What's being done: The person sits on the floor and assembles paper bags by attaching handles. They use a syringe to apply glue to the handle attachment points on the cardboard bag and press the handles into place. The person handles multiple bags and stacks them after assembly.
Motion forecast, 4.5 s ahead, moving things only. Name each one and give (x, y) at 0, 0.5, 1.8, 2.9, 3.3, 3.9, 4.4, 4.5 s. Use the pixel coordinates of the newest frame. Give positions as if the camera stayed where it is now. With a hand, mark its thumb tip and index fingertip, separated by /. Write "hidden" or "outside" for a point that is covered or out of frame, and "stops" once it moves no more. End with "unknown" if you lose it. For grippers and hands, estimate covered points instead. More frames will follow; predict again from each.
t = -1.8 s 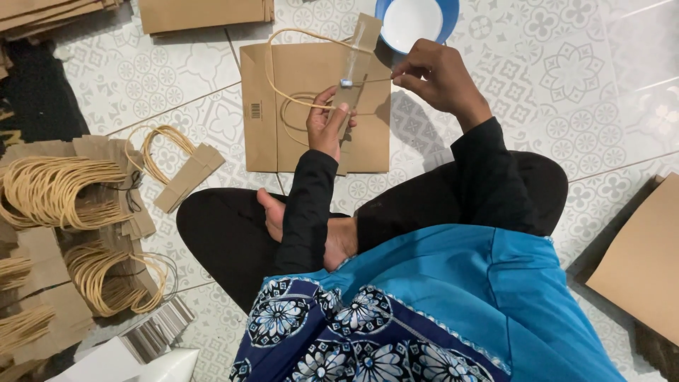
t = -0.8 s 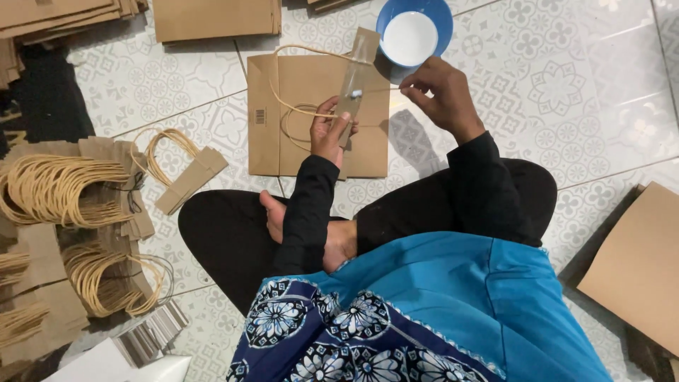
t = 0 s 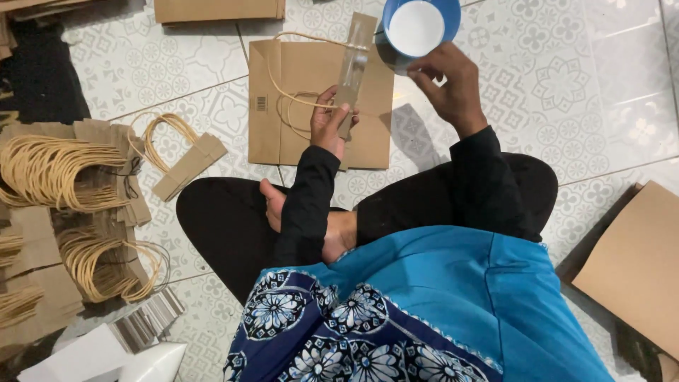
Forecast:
thin blue-tipped glue stick: (384, 65) (382, 82) (381, 77) (392, 63) (396, 61) (376, 86) (368, 84) (369, 89)
right hand: (412, 72)/(413, 73) (408, 84)/(408, 81) (405, 81)/(405, 78) (417, 72)/(419, 71) (425, 64)/(424, 66) (404, 85)/(405, 88) (393, 91)/(393, 91) (393, 93)/(393, 92)

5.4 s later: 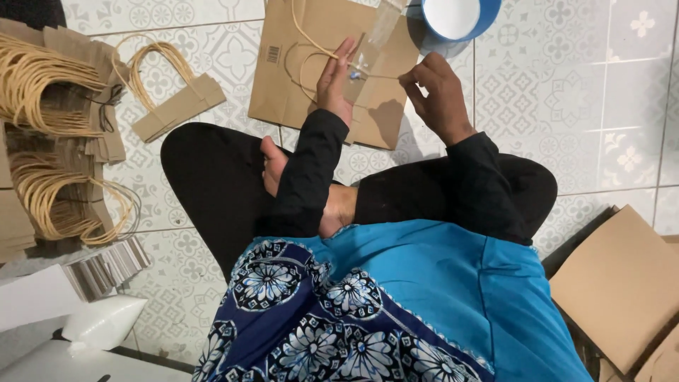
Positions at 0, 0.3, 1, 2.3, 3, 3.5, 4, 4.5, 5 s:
thin blue-tipped glue stick: (378, 76) (389, 56) (377, 72) (394, 57) (381, 75) (386, 76) (397, 57) (394, 67) (387, 85)
right hand: (405, 79)/(410, 85) (414, 66)/(418, 76) (404, 74)/(409, 82) (417, 68)/(416, 72) (406, 83)/(407, 82) (409, 85)/(409, 84) (424, 65)/(424, 65) (422, 70)/(420, 71) (409, 84)/(410, 81)

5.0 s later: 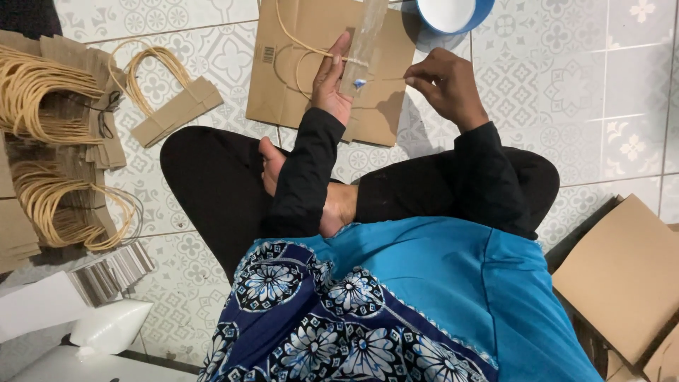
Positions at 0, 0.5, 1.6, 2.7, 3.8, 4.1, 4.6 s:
twine handle with brown paper strip: (363, 40) (362, 40) (376, 39) (376, 44) (368, 54) (394, 61) (419, 61)
thin blue-tipped glue stick: (384, 81) (381, 85) (385, 58) (393, 52) (447, 29) stops
left hand: (338, 57)/(346, 36) (338, 57)/(345, 37) (347, 62)/(354, 45) (344, 62)/(354, 46) (333, 67)/(343, 52) (351, 81)/(366, 64) (422, 100)/(454, 107)
right hand: (406, 79)/(407, 75) (404, 80)/(405, 78) (413, 61)/(413, 61) (419, 57)/(419, 56) (452, 30)/(457, 33) (458, 22)/(463, 2) unknown

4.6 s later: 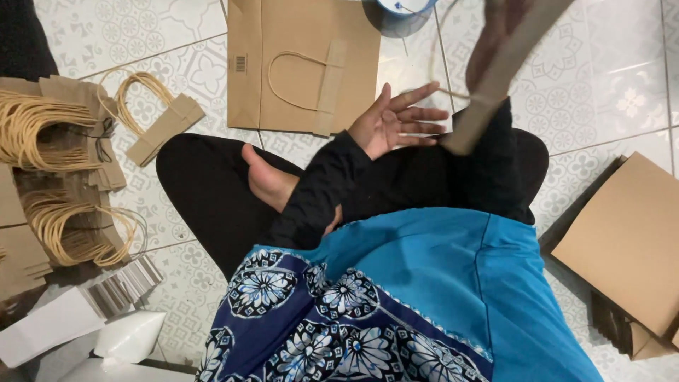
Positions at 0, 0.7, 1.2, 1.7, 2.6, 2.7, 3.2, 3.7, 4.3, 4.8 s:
twine handle with brown paper strip: (385, 46) (421, 40) (355, 102) (354, 73) (349, 84) stops
brown paper bag with barcode: (303, 64) (303, 64) (279, 59) (275, 55) (282, 53) (284, 56) (292, 54) (299, 52) (294, 56) (294, 58)
left hand: (391, 85)/(427, 87) (340, 92)/(338, 87) (327, 84)/(327, 82) (326, 89)/(326, 92) (334, 91)/(332, 91) (334, 92)/(333, 93) (344, 96)/(339, 81) (336, 83)/(336, 85) stops

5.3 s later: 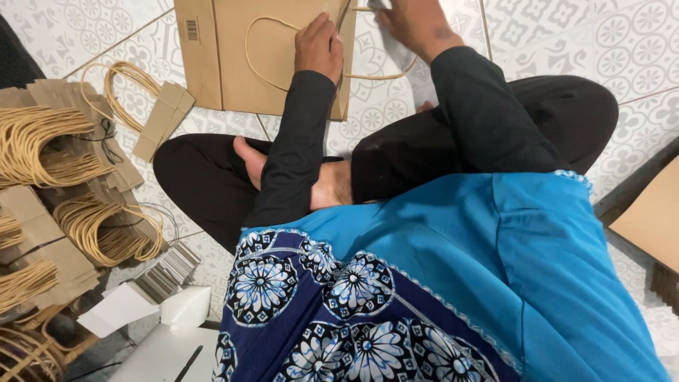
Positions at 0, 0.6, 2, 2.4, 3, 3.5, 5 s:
right hand: (372, 16)/(368, 8) (363, 71)/(351, 73) (365, 69)/(356, 76) (366, 68)/(353, 73) (353, 88)/(354, 77) (351, 93)/(358, 87) (355, 37)/(353, 10)

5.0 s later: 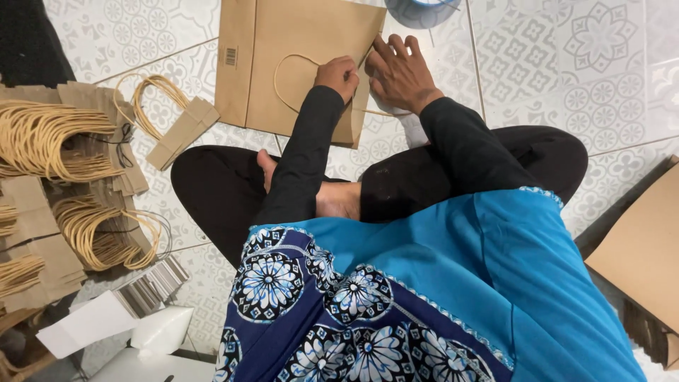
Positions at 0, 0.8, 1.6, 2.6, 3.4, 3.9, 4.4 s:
twine handle with brown paper strip: (362, 85) (375, 85) (373, 86) (382, 92) (382, 92) (373, 93) hidden
twine handle with brown paper strip: (335, 92) (334, 95) (334, 95) (334, 95) (334, 95) (335, 108) (335, 146)
left hand: (353, 75)/(349, 79) (379, 54)/(376, 21) (383, 49)/(375, 20) (384, 90)/(377, 56) (392, 89)/(383, 54) (370, 75)/(373, 51) (322, 115)/(329, 113)
right hand: (373, 78)/(374, 57) (398, 64)/(399, 57) (400, 61)/(399, 61) (355, 62)/(354, 34) (357, 36)/(359, 8) (363, 20)/outside unknown

